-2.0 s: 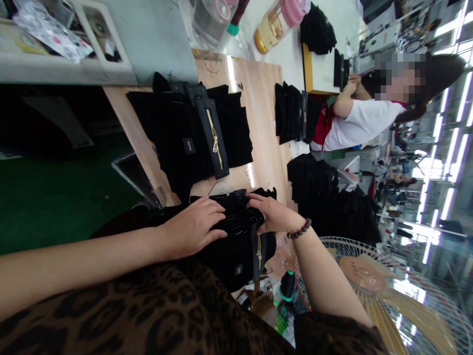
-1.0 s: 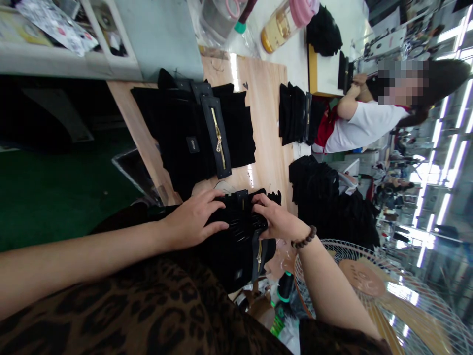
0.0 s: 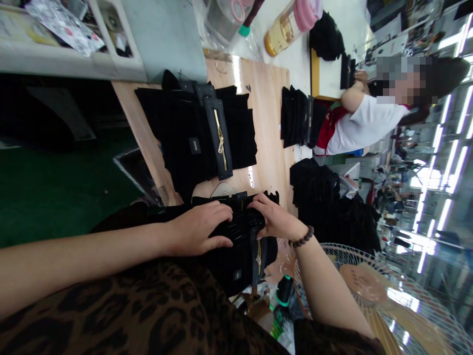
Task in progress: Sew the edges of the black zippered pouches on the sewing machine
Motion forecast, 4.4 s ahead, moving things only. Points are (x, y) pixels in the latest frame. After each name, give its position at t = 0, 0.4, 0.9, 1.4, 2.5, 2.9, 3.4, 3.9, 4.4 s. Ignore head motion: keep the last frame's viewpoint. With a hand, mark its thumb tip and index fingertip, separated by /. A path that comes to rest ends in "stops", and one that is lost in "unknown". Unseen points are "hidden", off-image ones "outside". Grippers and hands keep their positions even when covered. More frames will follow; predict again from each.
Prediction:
left hand: (233, 243)/(231, 226) (230, 245)/(232, 227) (226, 251)/(226, 234) (225, 265)/(227, 244) (231, 221)/(224, 229) (227, 218)/(222, 228) (224, 224)/(216, 224) (238, 238)/(225, 240) (234, 227)/(227, 225)
right hand: (257, 239)/(247, 209) (258, 238)/(246, 211) (258, 244)/(245, 206) (260, 243)/(243, 216) (257, 246)/(245, 216) (258, 247)/(243, 213) (262, 256)/(247, 226) (261, 252)/(246, 224) (259, 252)/(245, 225)

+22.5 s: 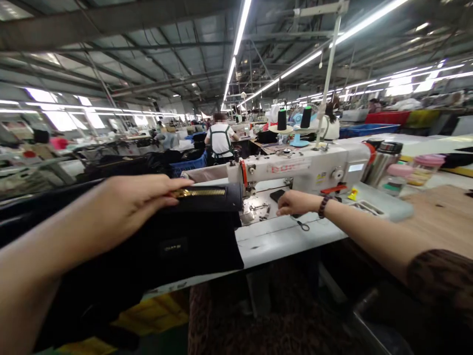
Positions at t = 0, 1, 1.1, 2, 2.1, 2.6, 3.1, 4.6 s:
black pouch with gold zipper: (181, 232) (224, 245) (223, 244) (217, 229) (216, 230) (217, 229) (220, 229) (213, 234)
left hand: (174, 200)/(183, 183) (234, 216)/(233, 223) (232, 214)/(231, 221) (227, 210)/(229, 214) (227, 210)/(229, 214) (232, 208)/(228, 216) (234, 206)/(229, 216) (226, 205)/(220, 213)
right hand: (273, 218)/(280, 220) (238, 224)/(245, 226) (237, 222)/(243, 223) (229, 213)/(238, 221) (229, 212)/(236, 218) (232, 214)/(237, 215) (233, 208)/(238, 214) (238, 226)/(242, 222)

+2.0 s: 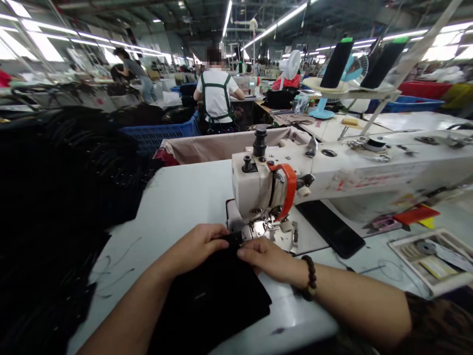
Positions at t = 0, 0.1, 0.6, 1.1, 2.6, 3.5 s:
black pouch with gold zipper: (211, 294) (208, 295) (209, 297) (217, 309) (200, 316) (202, 309)
left hand: (229, 242)/(232, 243) (230, 243)/(232, 243) (240, 241)/(230, 251) (246, 244)/(233, 257) (230, 238)/(216, 253) (240, 245)/(231, 247)
right hand: (235, 255)/(251, 268) (234, 252)/(247, 259) (239, 253)/(249, 254) (243, 249)/(252, 255) (253, 289)/(258, 273) (259, 294)/(256, 271)

